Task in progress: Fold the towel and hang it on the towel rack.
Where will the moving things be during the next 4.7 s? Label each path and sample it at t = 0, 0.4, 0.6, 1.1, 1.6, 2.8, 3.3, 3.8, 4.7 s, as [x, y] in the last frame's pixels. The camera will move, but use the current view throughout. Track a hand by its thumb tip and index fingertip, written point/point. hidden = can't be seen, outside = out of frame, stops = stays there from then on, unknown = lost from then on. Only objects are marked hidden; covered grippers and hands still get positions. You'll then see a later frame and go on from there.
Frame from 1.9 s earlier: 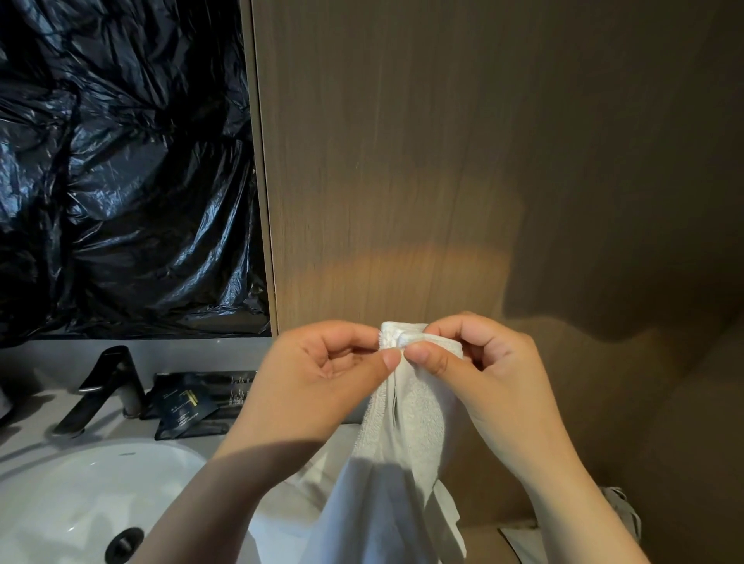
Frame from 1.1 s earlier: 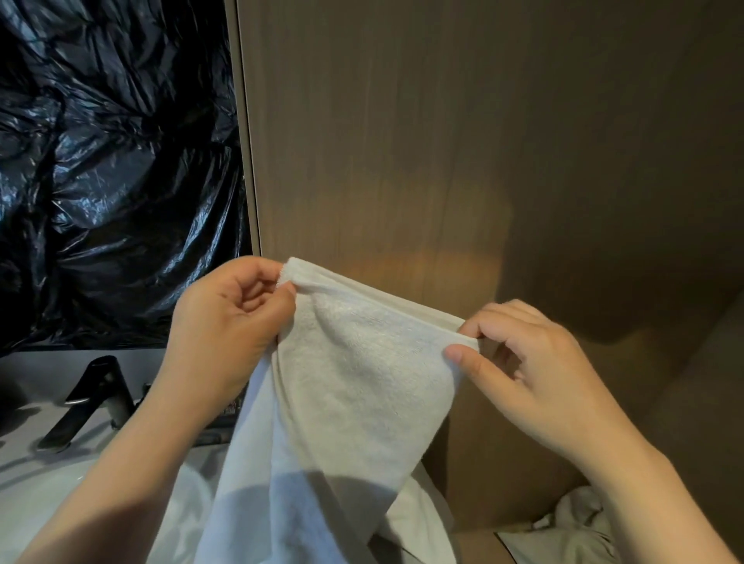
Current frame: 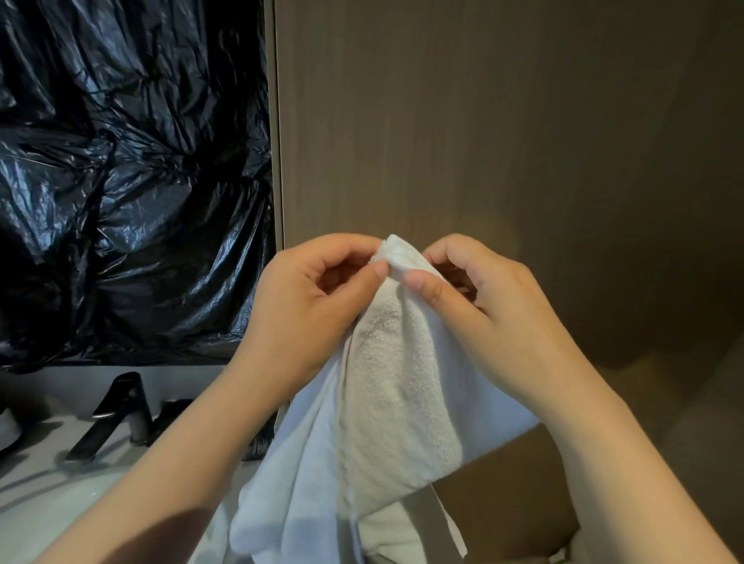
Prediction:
white terry towel: [389, 407] [426, 423] [427, 413] [439, 412] [396, 430] outside outside [308, 558] outside
left hand: [381, 264]/[396, 250] [377, 359]/[370, 347] [371, 377]/[344, 410] [357, 419]/[360, 450] [319, 408]/[310, 413] [269, 490]/[267, 498] [235, 501]/[243, 532] [226, 490]/[234, 461] [223, 469]/[228, 445]
right hand: [404, 268]/[404, 282] [410, 268]/[416, 292] [415, 267]/[423, 290] [443, 263]/[442, 291] [483, 301]/[480, 321] [405, 500]/[413, 479] [330, 508]/[329, 496] [338, 502]/[334, 500] [286, 494]/[284, 492]

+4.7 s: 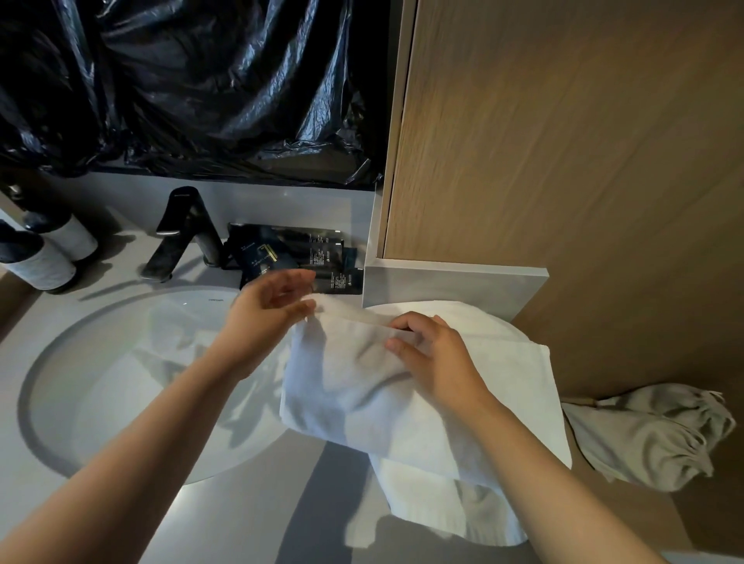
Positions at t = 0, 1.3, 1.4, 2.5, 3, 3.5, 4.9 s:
white terry towel: [413, 407] [409, 403] [411, 404] [446, 415] [478, 330] [459, 424] [444, 477]
left hand: [313, 305]/[314, 279] [326, 290]/[310, 307] [322, 292]/[306, 304] [419, 340]/[416, 293] [453, 261]/[412, 257] [444, 501]/[421, 483] [456, 384]/[434, 368]
right hand: [385, 338]/[384, 337] [380, 322]/[383, 326] [388, 317]/[400, 333] [488, 359]/[516, 366] [591, 282]/[592, 283] [556, 472]/[550, 454] [530, 509]/[529, 521]

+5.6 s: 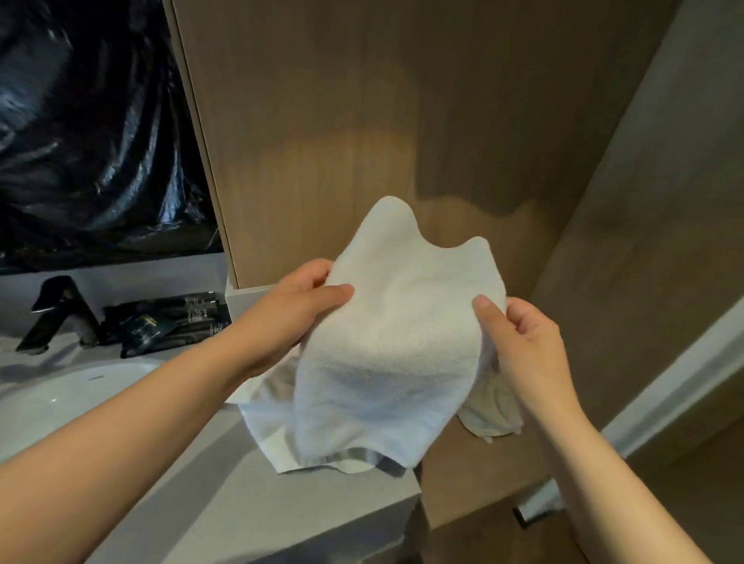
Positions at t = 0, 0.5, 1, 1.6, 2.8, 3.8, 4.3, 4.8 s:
white terry towel: [395, 343] [613, 110] hidden hidden outside hidden hidden hidden
left hand: [349, 289]/[358, 287] outside unknown
right hand: [482, 297]/[489, 335] outside unknown

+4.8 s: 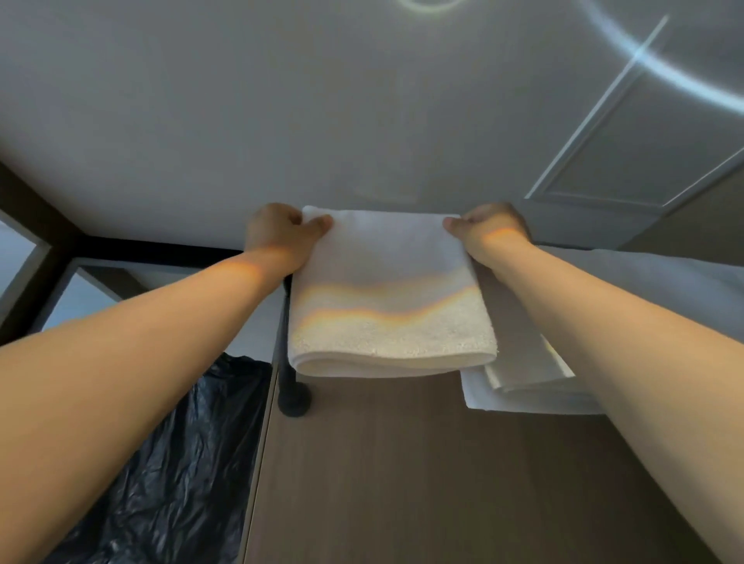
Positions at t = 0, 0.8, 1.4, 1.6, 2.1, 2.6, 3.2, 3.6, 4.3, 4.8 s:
white terry towel: [389, 297] [383, 305] [380, 304] [378, 303] [375, 304] [369, 306] [373, 308] [369, 303] hidden hidden
left hand: [326, 212]/[305, 226] [337, 243]/[299, 249] [327, 294]/[338, 320] [324, 311]/[332, 331] [312, 344]/[318, 361] [307, 339]/[309, 362] [309, 354]/[305, 375] [307, 360]/[274, 357] outside unknown
right hand: [440, 216]/[451, 227] [416, 252]/[433, 227] [430, 302]/[445, 330] [421, 314]/[424, 334] [424, 350]/[434, 376] [422, 346]/[418, 342] [431, 363]/[432, 379] [430, 378]/[444, 365] outside unknown

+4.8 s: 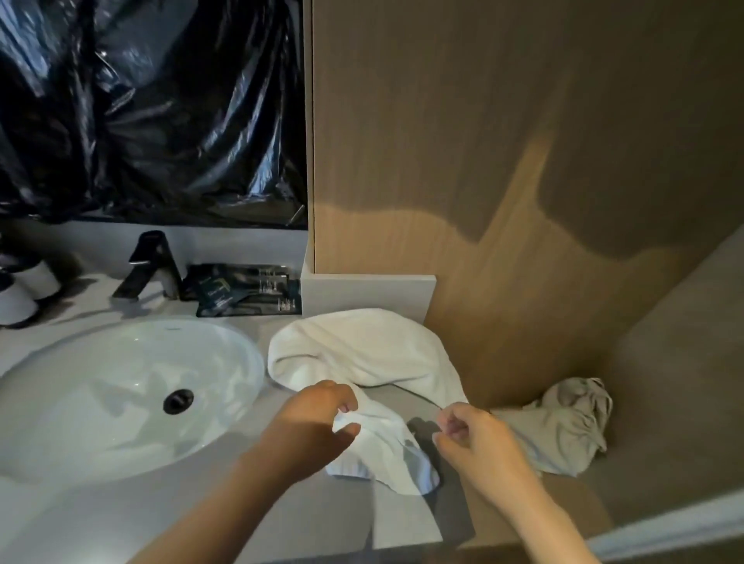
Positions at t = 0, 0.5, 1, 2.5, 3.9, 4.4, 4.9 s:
smooth white towel: [360, 366] [360, 366] [376, 365] [354, 350] [378, 305] [392, 304] [366, 298]
left hand: [363, 418]/[359, 406] [373, 450]/[374, 438] [381, 453]/[381, 442] [339, 392]/[344, 403] [318, 145]/[325, 158] [292, 166]/[298, 179] [334, 196]/[333, 209]
right hand: [436, 434]/[439, 431] [437, 452]/[437, 448] [428, 463]/[433, 471] [362, 399]/[358, 406] [455, 211]/[472, 238] [493, 207]/[510, 247] [448, 184]/[466, 222]

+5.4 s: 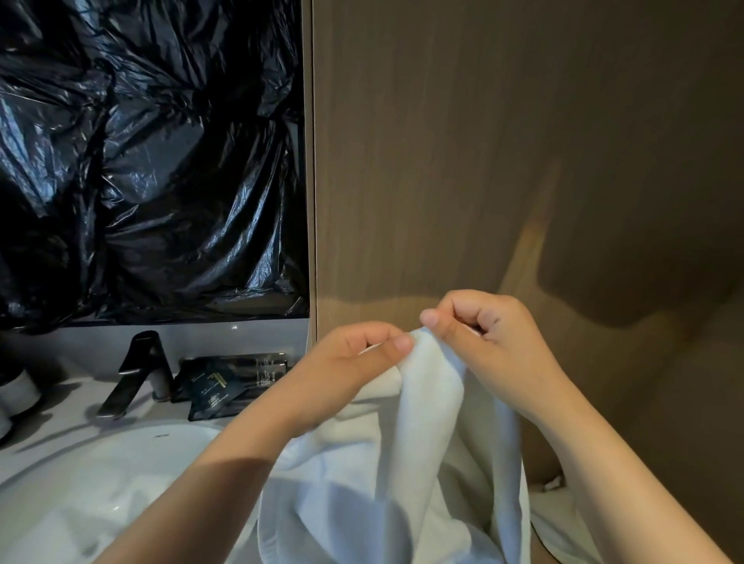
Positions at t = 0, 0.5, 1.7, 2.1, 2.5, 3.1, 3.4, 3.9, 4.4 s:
smooth white towel: [395, 459] [385, 447] [388, 470] [381, 478] [388, 482] [395, 500] [386, 490] [379, 484] [403, 499]
left hand: [413, 339]/[417, 357] [315, 295]/[314, 314] [363, 331]/[367, 345] [336, 327]/[341, 340] [330, 337]/[333, 327] [395, 379]/[403, 388] [372, 354]/[381, 361] [321, 344]/[328, 346] [414, 385]/[429, 360]
right hand: [421, 310]/[444, 344] [465, 363]/[487, 388] [436, 379]/[449, 399] [454, 405]/[462, 419] [454, 377]/[453, 391] [429, 380]/[431, 393] [446, 407]/[449, 418] [467, 402]/[465, 413] [445, 386]/[444, 400]

